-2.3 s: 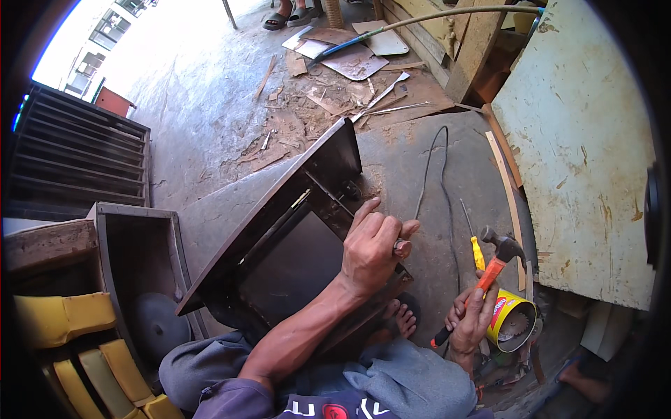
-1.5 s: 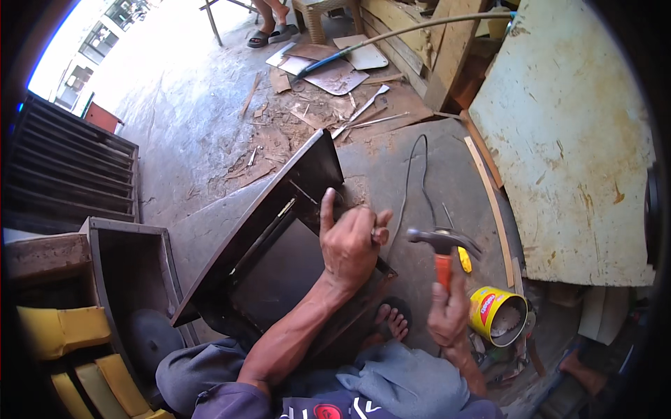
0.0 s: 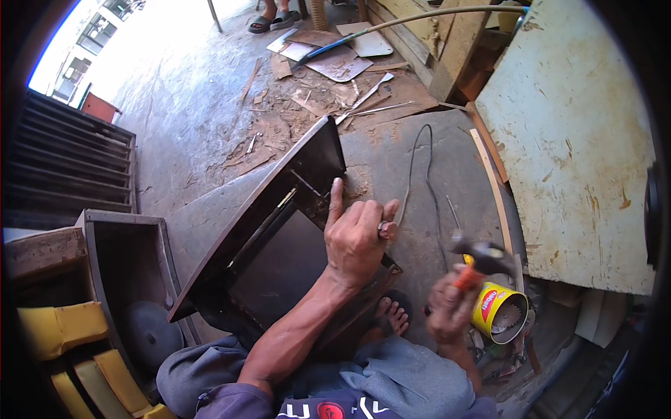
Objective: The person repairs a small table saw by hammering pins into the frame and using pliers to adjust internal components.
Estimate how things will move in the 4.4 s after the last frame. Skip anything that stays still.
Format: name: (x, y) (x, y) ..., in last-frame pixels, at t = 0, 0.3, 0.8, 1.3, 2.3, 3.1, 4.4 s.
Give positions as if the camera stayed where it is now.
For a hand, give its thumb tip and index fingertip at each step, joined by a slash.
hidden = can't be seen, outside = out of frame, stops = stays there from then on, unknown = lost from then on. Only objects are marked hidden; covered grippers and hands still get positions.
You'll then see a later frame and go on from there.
claw hammer with orange handle: (469, 278) (498, 324) (479, 276) (471, 271) (499, 290) (469, 278) (475, 270)
right hand: (450, 282)/(453, 260) (465, 312)/(460, 299) (468, 290)/(463, 273) (460, 285)/(456, 270) (481, 297)/(481, 278) (446, 284)/(447, 266) (463, 281)/(456, 269)

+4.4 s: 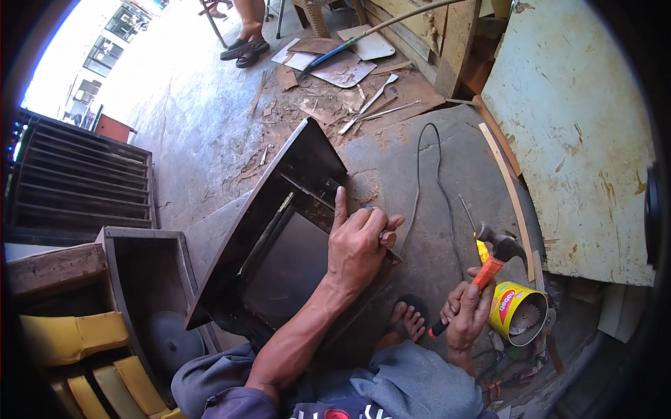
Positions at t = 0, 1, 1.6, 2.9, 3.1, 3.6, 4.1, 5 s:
claw hammer with orange handle: (486, 272) (433, 265) (464, 274) (447, 270) (447, 270) (447, 270) (452, 257) (463, 222)
chisel with worn reddish-brown handle: (387, 239) (371, 223) (191, 243) (241, 303) (239, 305) (226, 302) (216, 306) (267, 202)
left hand: (388, 220)/(381, 230) (383, 210)/(377, 214) (232, 216)/(251, 242) (254, 294)/(236, 286) (252, 292)/(243, 289) (236, 287)/(240, 291) (238, 282)/(241, 274) (300, 179)/(295, 187)
right hand: (475, 284)/(468, 272) (435, 285)/(436, 274) (457, 284)/(460, 280) (363, 238)/(361, 228) (365, 237)/(372, 213) (360, 243)/(368, 214) (415, 244)/(422, 222) (463, 243)/(469, 213)

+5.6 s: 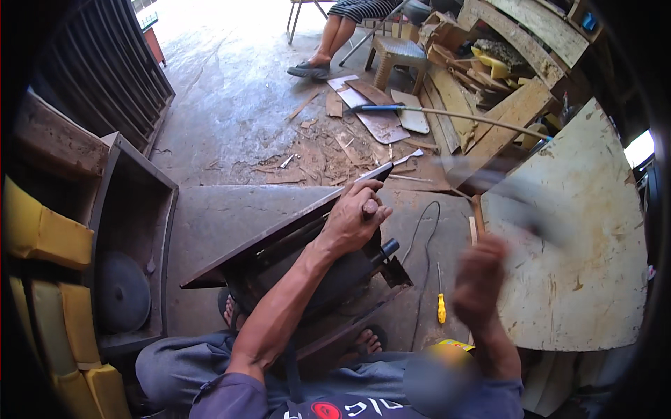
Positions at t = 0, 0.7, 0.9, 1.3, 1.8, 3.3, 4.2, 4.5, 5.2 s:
claw hammer with orange handle: (493, 225) (476, 313) (472, 310) (465, 304) (462, 285) (456, 300) (443, 302) (446, 302) (435, 306)
chisel with worn reddish-brown handle: (369, 207) (334, 218) (339, 217) (346, 217) (343, 203) (383, 294) (392, 287) (392, 287) (403, 277)
left hand: (389, 215)/(379, 210) (360, 209)/(349, 223) (362, 206)/(352, 222) (374, 207)/(357, 222) (370, 192)/(356, 212) (399, 282)/(388, 280) (408, 279)/(389, 272) (404, 278)/(391, 274) (412, 260)/(399, 264)
right hand: (496, 263)/(487, 245) (463, 324)/(453, 321) (460, 321)/(451, 319) (452, 317)/(444, 315) (446, 300)/(442, 296) (439, 316)/(437, 311) (427, 317)/(427, 314) (432, 315)/(429, 312) (417, 319)/(417, 315)

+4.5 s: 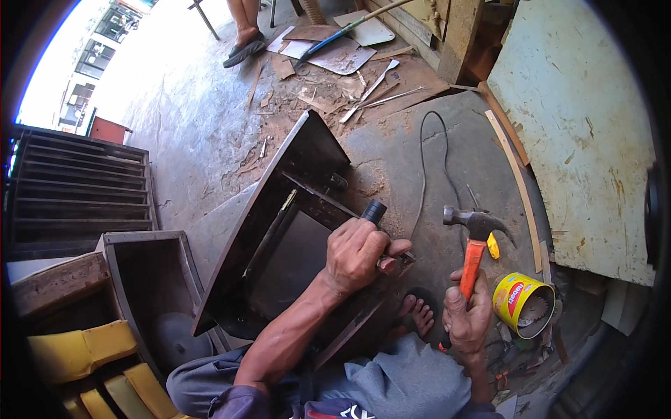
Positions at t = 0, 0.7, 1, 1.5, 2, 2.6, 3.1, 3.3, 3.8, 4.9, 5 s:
claw hammer with orange handle: (472, 262) (460, 270) (461, 274) (467, 274) (446, 284) (498, 300) (487, 288) (479, 288) (475, 286) (455, 281) (454, 281)
chisel with worn reddish-brown handle: (388, 265) (399, 246) (400, 249) (395, 246) (403, 230) (397, 246) (397, 241) (397, 241) (397, 234) (400, 230) (402, 230)
left hand: (404, 245)/(380, 248) (406, 217)/(387, 231) (406, 219)/(388, 234) (401, 215)/(383, 233) (411, 209)/(389, 224) (411, 217)/(389, 229) (407, 215)/(390, 227) (406, 214)/(390, 224) (403, 211)/(387, 222) (410, 207)/(390, 220) (413, 208)/(391, 222)
right hand: (453, 289)/(456, 275) (436, 296)/(443, 282) (438, 300)/(444, 285) (443, 298)/(449, 285) (434, 294)/(434, 283) (488, 312)/(468, 301) (478, 304)/(460, 297) (472, 302)/(454, 297) (467, 302)/(451, 296) (450, 296)/(435, 294) (448, 296)/(433, 294)

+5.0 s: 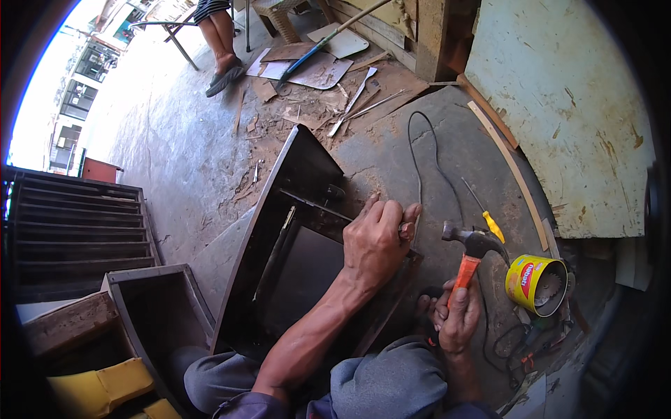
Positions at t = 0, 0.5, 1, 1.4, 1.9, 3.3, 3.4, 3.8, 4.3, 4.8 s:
claw hammer with orange handle: (465, 272) (472, 274) (501, 286) (480, 275) (471, 277) (490, 270) (487, 269) (500, 256) (482, 227) (445, 240)
chisel with worn reddish-brown handle: (407, 230) (404, 225) (403, 224) (403, 226) (402, 227) (272, 156) (270, 118) (175, 261) (210, 406) (204, 345)
left hand: (414, 207)/(395, 224) (410, 202)/(389, 220) (405, 204)/(392, 218) (404, 207)/(392, 219) (405, 205)/(394, 217) (326, 171)/(305, 167) (309, 155)/(295, 147) (184, 268)/(178, 267) (226, 408)/(217, 409) (229, 344)/(212, 334)
right hand: (462, 288)/(447, 289) (467, 288)/(450, 287) (495, 300)/(475, 288) (475, 290)/(457, 286) (467, 293)/(449, 288) (489, 285)/(477, 284) (484, 287)/(472, 278) (499, 284)/(487, 267) (471, 252)/(466, 244) (437, 266)/(432, 262)

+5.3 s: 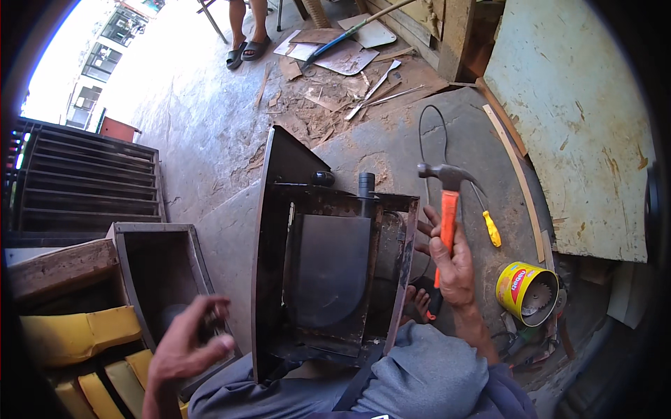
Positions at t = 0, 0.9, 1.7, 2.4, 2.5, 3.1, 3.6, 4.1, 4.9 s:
claw hammer with orange handle: (448, 218) (475, 231) (474, 231) (471, 232) (472, 232) (470, 233) (470, 233) (470, 232) (490, 200)
chisel with worn reddish-brown handle: (213, 317) (334, 193) (336, 181) (343, 192) (339, 191) (344, 186) (344, 185) (345, 184) (370, 182)
left hand: (234, 343)/(224, 303) (334, 214)/(339, 191) (340, 201)/(342, 179) (338, 197)/(345, 185) (338, 197)/(345, 184) (345, 208)/(349, 178) (347, 212)/(350, 177) (346, 207)/(350, 177) (354, 202)/(357, 182)
right hand: (436, 237)/(434, 231) (464, 246)/(461, 243) (463, 246)/(460, 243) (460, 248)/(458, 245) (460, 249)/(458, 244) (458, 249)/(456, 246) (458, 249)/(455, 246) (458, 248)/(455, 246) (479, 225)/(469, 217)

